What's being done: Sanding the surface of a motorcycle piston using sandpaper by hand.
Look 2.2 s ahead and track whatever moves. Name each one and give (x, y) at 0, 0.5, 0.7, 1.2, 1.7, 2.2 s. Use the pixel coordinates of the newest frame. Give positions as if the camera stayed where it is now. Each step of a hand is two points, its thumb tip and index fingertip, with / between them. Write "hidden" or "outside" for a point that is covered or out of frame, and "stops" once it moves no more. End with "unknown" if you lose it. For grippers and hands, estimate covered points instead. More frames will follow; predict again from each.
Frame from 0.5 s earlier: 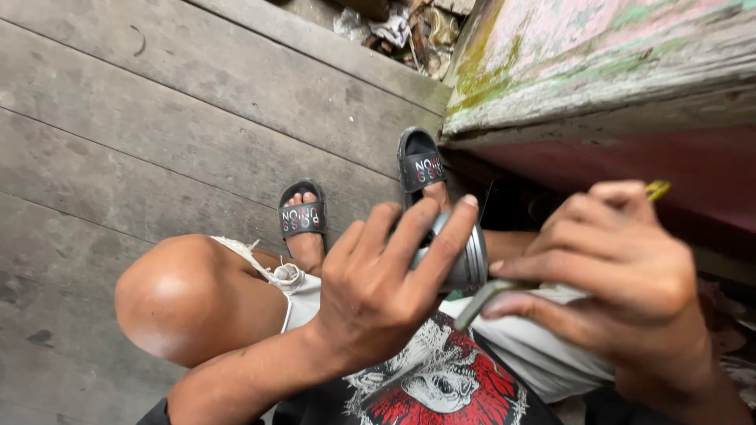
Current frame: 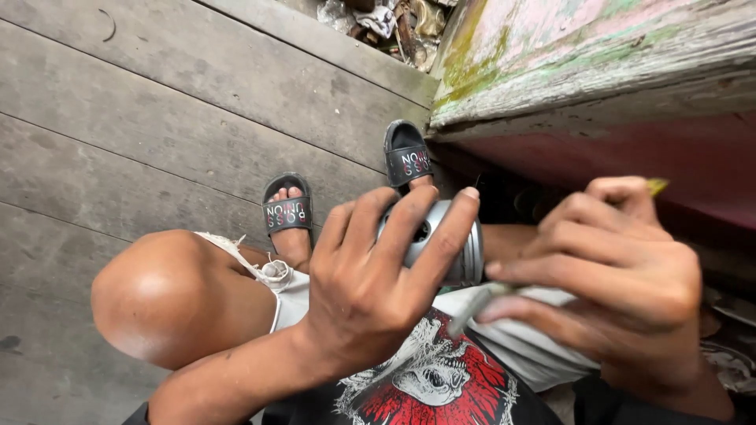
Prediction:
folded gray-green sandpaper strip: (494, 292) (492, 291) (519, 241) (531, 218) stops
left hand: (440, 231)/(461, 183) (437, 232)/(454, 177) (435, 230)/(453, 173) (455, 264)/(447, 174) (454, 268)/(453, 180) (456, 271)/(461, 186)
right hand: (492, 303)/(512, 276) (497, 294)/(512, 276) (505, 265)/(525, 233) (516, 254)/(537, 228) (513, 267)/(530, 239) (508, 269)/(526, 244)

